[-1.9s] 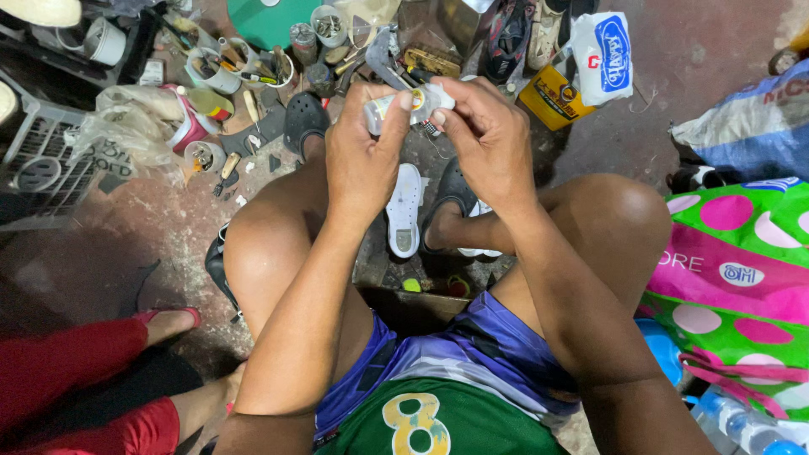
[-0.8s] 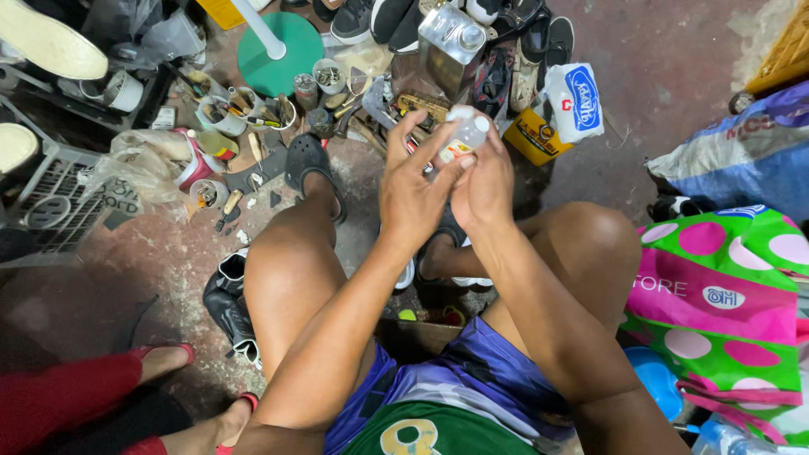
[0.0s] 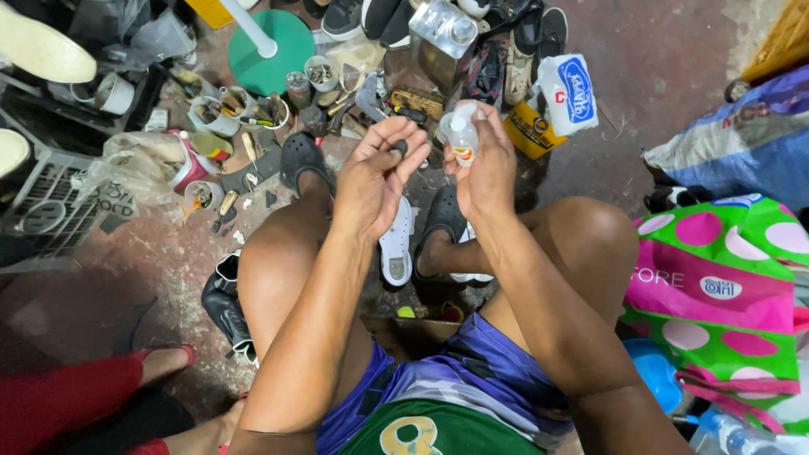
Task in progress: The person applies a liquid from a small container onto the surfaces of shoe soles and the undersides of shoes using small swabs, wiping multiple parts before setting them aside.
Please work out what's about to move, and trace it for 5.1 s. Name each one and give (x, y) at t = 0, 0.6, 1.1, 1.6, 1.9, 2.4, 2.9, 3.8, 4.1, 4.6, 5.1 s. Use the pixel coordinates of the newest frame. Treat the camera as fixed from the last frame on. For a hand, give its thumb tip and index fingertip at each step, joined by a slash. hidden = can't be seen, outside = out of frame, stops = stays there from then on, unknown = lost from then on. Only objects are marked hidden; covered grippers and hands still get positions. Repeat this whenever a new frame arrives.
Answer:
small clear plastic bottle: (463, 139) (435, 150) (429, 152) (432, 149) (436, 144) (436, 147) (441, 147) (433, 157) (422, 153) (427, 165) (393, 178)
small black bottle cap: (399, 148) (386, 122) (411, 137) hidden hidden hidden (420, 142) (417, 152) (398, 146) (411, 154) (387, 169)
white cotton swab: (465, 112) (434, 120) (432, 121) (440, 120) (447, 115) (443, 115) (443, 114) (427, 125) (454, 98) (423, 131) (623, 106)
left hand: (398, 153)/(403, 124) (382, 130)/(372, 100) (401, 137)/(393, 99) (412, 135)/(408, 122) (418, 149)/(413, 122) (421, 152)/(421, 125) (413, 158)/(419, 129) (422, 165)/(419, 139) (404, 159)/(390, 130) (416, 165)/(401, 151) (361, 170)/(360, 164)
right hand: (478, 115)/(464, 108) (450, 118)/(431, 117) (448, 117)/(430, 120) (453, 116)/(436, 120) (462, 109)/(444, 111) (457, 111)/(439, 113) (458, 110)/(441, 111) (438, 124)/(423, 125) (470, 99)/(455, 96) (433, 122)/(419, 125) (635, 130)/(629, 117)

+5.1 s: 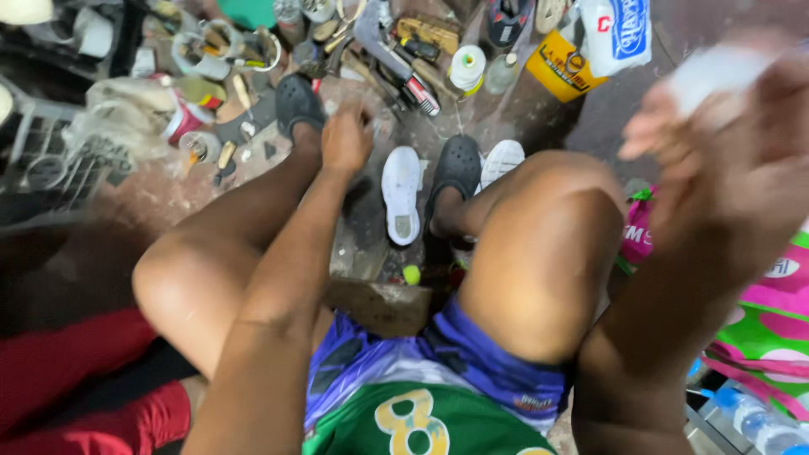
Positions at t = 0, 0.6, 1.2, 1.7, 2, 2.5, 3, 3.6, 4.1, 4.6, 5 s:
small clear plastic bottle: (407, 133) (377, 143) stops
white cotton swab: (714, 76) (601, 128) (607, 124) (601, 142) (624, 165) (653, 182) (529, 122) (528, 105) (527, 94) (530, 127) (592, 80)
white shoe sole: (402, 195) (402, 195) (402, 195) (402, 195) (402, 195) (397, 188) (395, 190) (396, 192) (395, 196) (399, 179) (396, 72)
dark metal scissors: hidden (318, 215) (337, 184) (442, 92) (502, 80) (509, 32) (504, 50) (500, 68) (505, 91) (508, 95) hidden
left hand: (368, 124)/(367, 117) (357, 166)/(348, 163) (333, 204)/(332, 198) (444, 142)/(448, 136) (488, 118)/(492, 115) (401, 169)/(375, 162) (413, 191)/(373, 178) (414, 188)/(374, 177) (405, 182)/(390, 182) (395, 165)/(402, 160) (391, 78)/(401, 68)
right hand: (724, 116)/(719, 93) (603, 129)/(605, 125) (610, 124)/(612, 123) (609, 138)/(614, 127) (645, 169)/(638, 133) (654, 192)/(608, 187) (537, 123)/(532, 115) (534, 74)/(529, 89) (523, 86)/(538, 89) (530, 124)/(522, 133) (595, 87)/(603, 66)

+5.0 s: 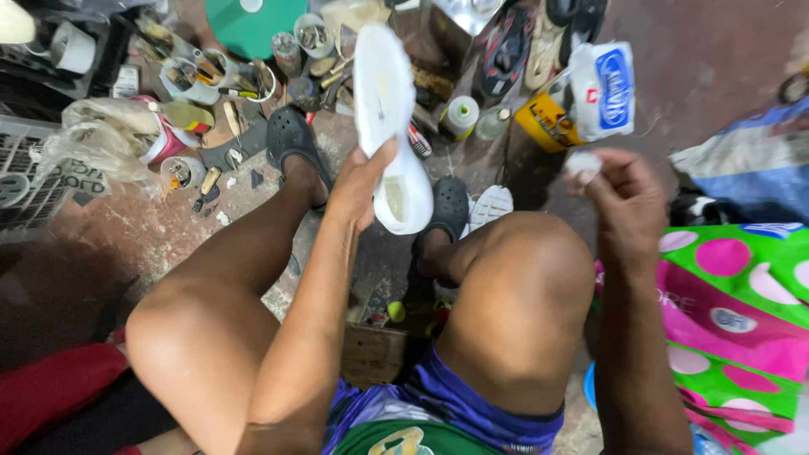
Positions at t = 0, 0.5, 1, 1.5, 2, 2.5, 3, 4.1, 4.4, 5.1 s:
white cotton swab: (582, 166) (403, 199) hidden hidden hidden (456, 339) hidden (500, 172) (471, 180) (413, 196)
white shoe sole: (392, 129) (384, 148) (374, 159) (400, 165) (415, 185) (442, 179) (466, 195) (436, 293) (425, 259) (427, 260)
left hand: (393, 142)/(400, 131) (370, 184)/(416, 161) (284, 155)/(389, 127) (317, 161)/(419, 130) (323, 159)/(456, 154) (353, 149)/(468, 133) (379, 172)/(477, 157) (373, 228)/(457, 154) (357, 177)/(458, 164) (377, 180)/(458, 176)
right hand: (584, 172)/(591, 155) (420, 197)/(416, 185) (404, 255)/(401, 259) (422, 329)/(411, 323) (420, 354)/(405, 345) (484, 353)/(474, 337) (439, 299)/(426, 297) (519, 179)/(524, 179) (470, 216)/(469, 216) (440, 205)/(437, 199)

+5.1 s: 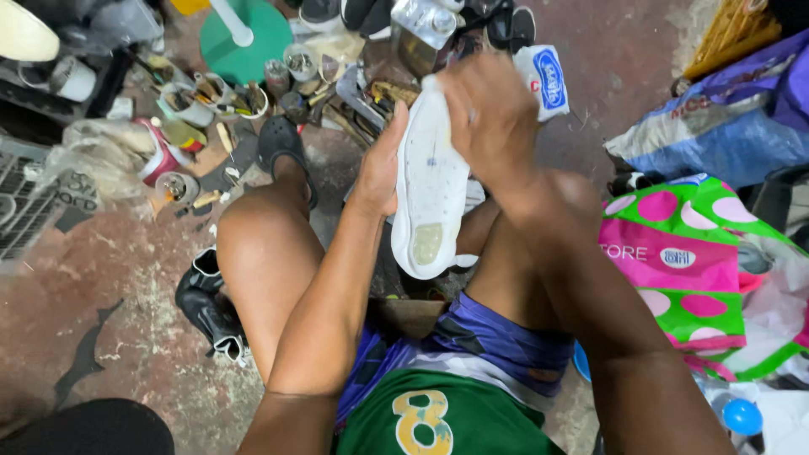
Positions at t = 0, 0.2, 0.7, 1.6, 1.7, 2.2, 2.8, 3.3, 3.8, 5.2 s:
white cotton swab: (431, 85) hidden hidden (441, 197) (449, 176) (491, 59) (469, 111) (492, 125) (448, 155) (443, 156)
white shoe sole: (431, 177) (423, 150) (416, 149) (423, 144) (420, 137) (435, 169) (438, 172) (429, 144) (397, 117) (379, 96)
left hand: (395, 106)/(450, 108) (376, 90)/(441, 83) (381, 90)/(434, 82) (381, 83)/(435, 80) (376, 82)/(432, 74) (409, 110)/(430, 90) (421, 131)/(440, 123) (396, 103)/(446, 90) (381, 89)/(408, 49) (330, 109)/(408, 75)
right hand: (449, 90)/(447, 84) (418, 195)/(416, 191) (437, 218)/(428, 215) (456, 201)/(452, 197) (450, 219)/(445, 214) (504, 61)/(502, 54) (472, 115)/(474, 111) (496, 125)/(500, 119) (456, 157)/(457, 150) (449, 158)/(450, 155)

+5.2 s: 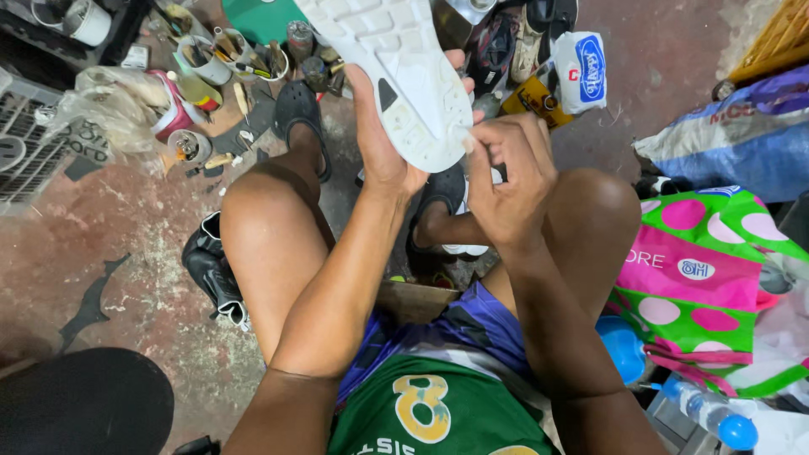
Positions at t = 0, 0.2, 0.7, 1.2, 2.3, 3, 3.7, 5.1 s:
white cotton swab: (464, 136) (442, 167) (488, 138) (538, 107) (502, 98) (513, 116) (614, 116) (480, 141)
white shoe sole: (398, 63) (392, 60) (423, 54) (471, 88) (461, 127) (117, 154) (278, 305) hidden
left hand: (343, 75)/(432, 42) (335, 76)/(422, 37) (377, 85)/(461, 65) (429, 97)/(470, 78) (466, 147)/(485, 101) (51, 154)/(56, 124) (289, 274)/(273, 276) (380, 164)/(364, 145)
right hand: (470, 139)/(471, 135) (449, 167)/(450, 160) (442, 149)/(444, 140) (533, 109)/(543, 106) (514, 99)/(513, 87) (518, 126)/(529, 116) (617, 131)/(622, 131) (479, 141)/(477, 136)

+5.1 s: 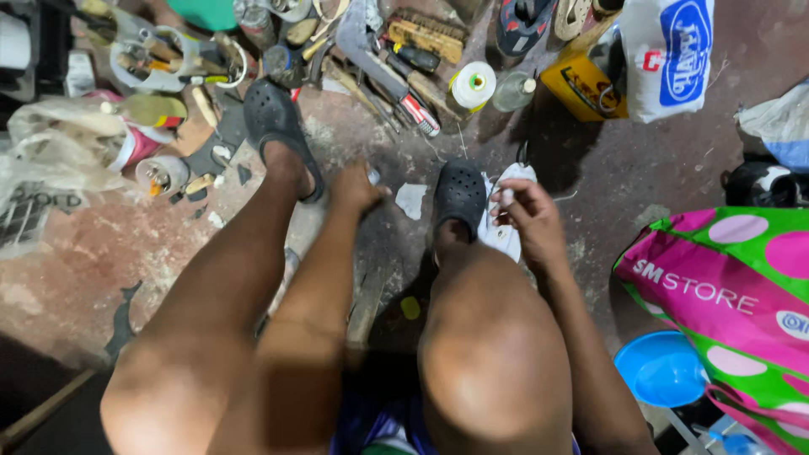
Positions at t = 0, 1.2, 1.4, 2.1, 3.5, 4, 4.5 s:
small clear plastic bottle: (373, 177) (451, 172) (451, 172) (441, 188) (450, 165) (459, 164) (452, 158)
small black bottle cap: hidden hidden hidden (465, 150) (478, 120) stops
white cotton swab: (507, 197) hidden hidden hidden (502, 152) (484, 153) (478, 153)
left hand: (385, 193)/(364, 168) (458, 176)/(463, 156) (456, 175)/(462, 158) (446, 166)/(454, 184) (444, 162)/(448, 162) (462, 167)/(461, 159) (461, 160)/(454, 148)
right hand: (506, 198)/(504, 189) (463, 165)/(478, 169) (464, 167)/(475, 162) (469, 175)/(463, 163) (500, 155)/(498, 149) (486, 155)/(485, 146) (481, 158)/(477, 143)

